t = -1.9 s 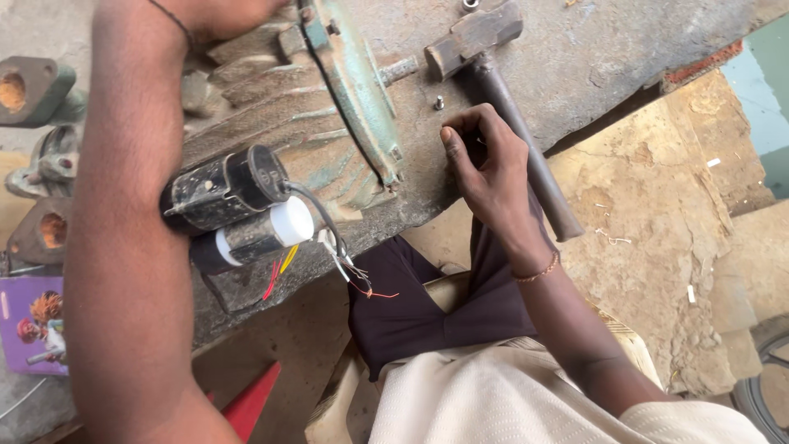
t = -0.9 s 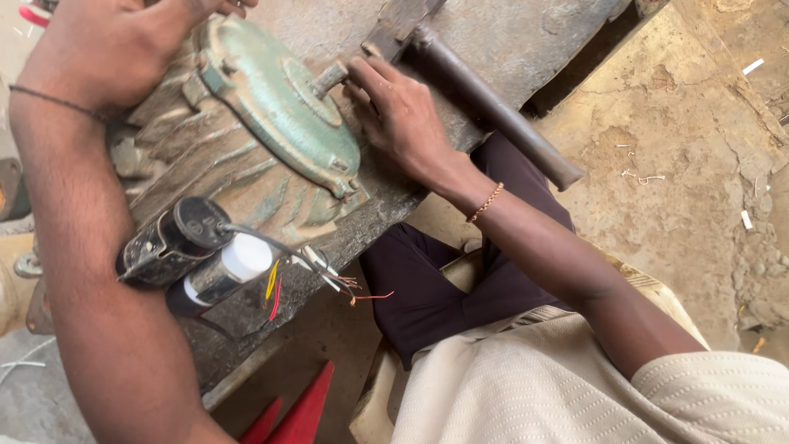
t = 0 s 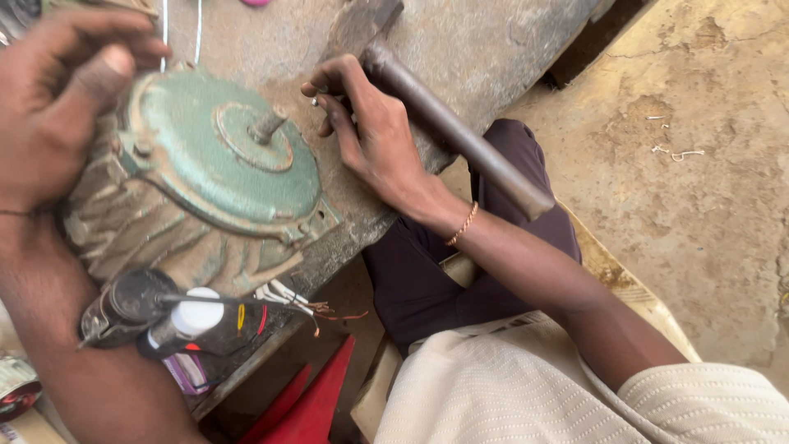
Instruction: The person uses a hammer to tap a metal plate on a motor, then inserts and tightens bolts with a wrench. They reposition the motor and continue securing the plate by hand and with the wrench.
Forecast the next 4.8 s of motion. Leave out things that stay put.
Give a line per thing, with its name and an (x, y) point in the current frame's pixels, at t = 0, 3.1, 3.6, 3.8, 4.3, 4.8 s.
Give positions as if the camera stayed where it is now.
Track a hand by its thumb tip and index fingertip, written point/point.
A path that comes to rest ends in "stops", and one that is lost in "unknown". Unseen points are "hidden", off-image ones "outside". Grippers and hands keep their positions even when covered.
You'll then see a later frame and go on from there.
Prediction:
green finned electric pump motor: (185, 197) (233, 314) (227, 334) (224, 344) (216, 370) (156, 417)
small metal bolt: (313, 101) (379, 321) (362, 295) hidden hidden hidden
left hand: (122, 59)/(141, 34) (141, 348)/(140, 318) unknown
right hand: (323, 97)/(321, 80) (386, 328)/(388, 318) (367, 298)/(367, 292) (364, 302)/(360, 297) (362, 301)/(359, 290) (369, 287)/(370, 282)

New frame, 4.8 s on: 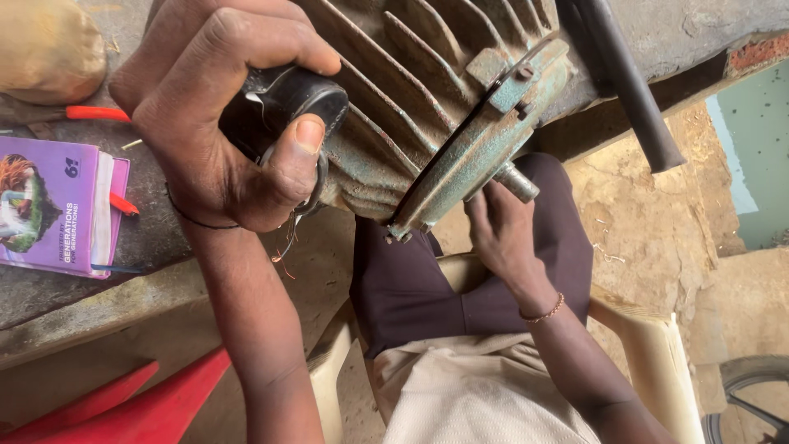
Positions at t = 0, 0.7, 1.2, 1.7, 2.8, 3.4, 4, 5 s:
green finned electric pump motor: (364, 86) (366, 100) (375, 92) (377, 90) (369, 85) (372, 81) (371, 53) (381, 52)
left hand: (307, 117)/(310, 63) (306, 126)/(309, 67) (317, 128)/(310, 66) (325, 123)/(316, 52) (317, 120)/(322, 53) (310, 132)/(305, 58) (296, 144)/(285, 68) (317, 134)/(310, 60)
right hand: (472, 189)/(467, 189) (475, 188)/(474, 183) (472, 189)/(474, 182) (471, 191)/(473, 187) (466, 195)/(487, 173) (463, 199)/(484, 182) (455, 198)/(473, 185) (457, 190)/(473, 176)

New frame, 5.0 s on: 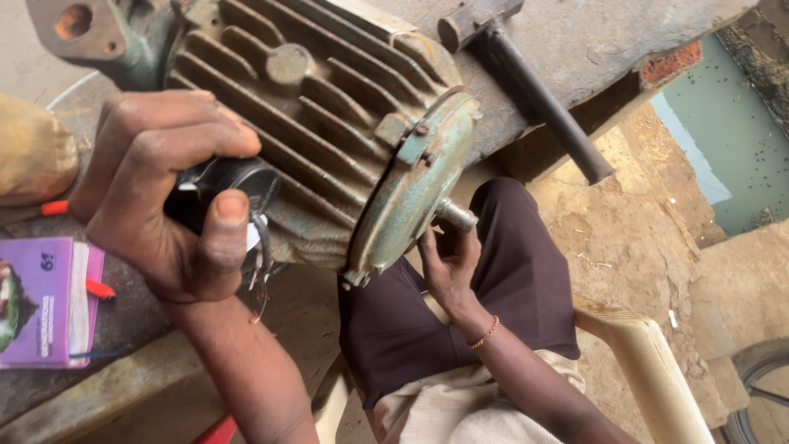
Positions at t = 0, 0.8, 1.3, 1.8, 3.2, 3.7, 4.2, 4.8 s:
green finned electric pump motor: (296, 123) (292, 128) (291, 131) (289, 129) hidden hidden (273, 123) (286, 135)
silver ring wrench: hidden hidden hidden hidden hidden hidden (513, 133) (475, 211)
right hand: (423, 224)/(436, 209) (428, 224)/(437, 211) (426, 225)/(439, 210) (451, 227)/(438, 226) unknown

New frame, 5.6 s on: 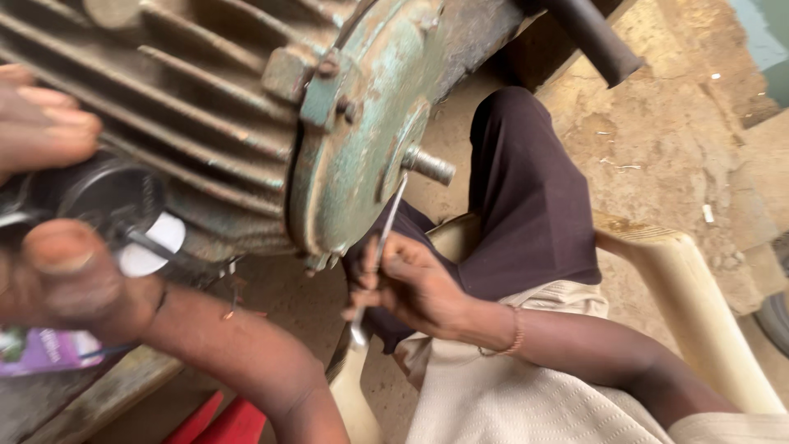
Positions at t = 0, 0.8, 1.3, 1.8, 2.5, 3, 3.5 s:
green finned electric pump motor: (185, 105) (171, 101) (175, 102) (178, 103) (167, 104) (182, 107) (178, 108)
silver ring wrench: (380, 253) (459, 126) (355, 255) (470, 235) (449, 125) (384, 227) (453, 167)
left hand: (132, 262)/(94, 99) (74, 249)/(66, 138) unknown
right hand: (389, 259)/(384, 273) (462, 134)/(460, 127) (374, 251)/(360, 269) (487, 201)/(455, 216) (456, 128)/(458, 130) (375, 225)/(367, 237) (465, 167)/(458, 170)

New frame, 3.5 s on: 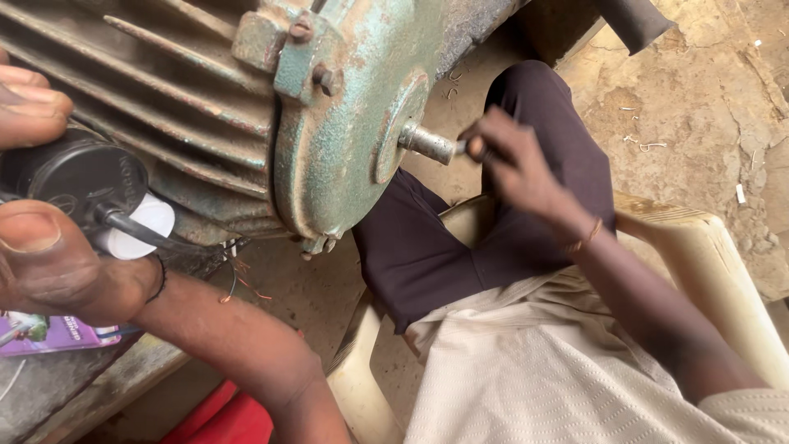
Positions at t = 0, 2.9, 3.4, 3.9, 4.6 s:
green finned electric pump motor: (166, 86) hidden hidden (235, 126) (236, 124)
silver ring wrench: (462, 147) (375, 346) (405, 237) (479, 91) (384, 246)
right hand: (475, 147)/(468, 150) (378, 360)/(379, 369) (422, 263)/(412, 257) (456, 102)/(484, 104) (417, 223)/(406, 236)

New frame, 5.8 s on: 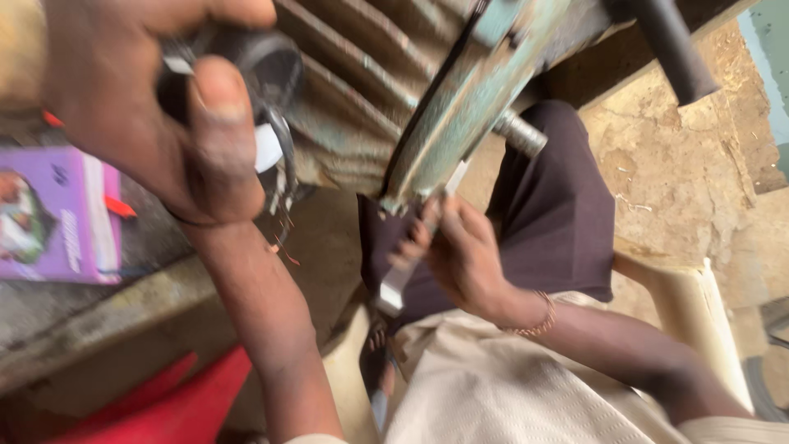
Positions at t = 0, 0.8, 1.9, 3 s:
silver ring wrench: (425, 234) hidden outside (573, 10)
right hand: (452, 216)/(436, 231) (521, 129)/(494, 111) outside outside/(576, 25)

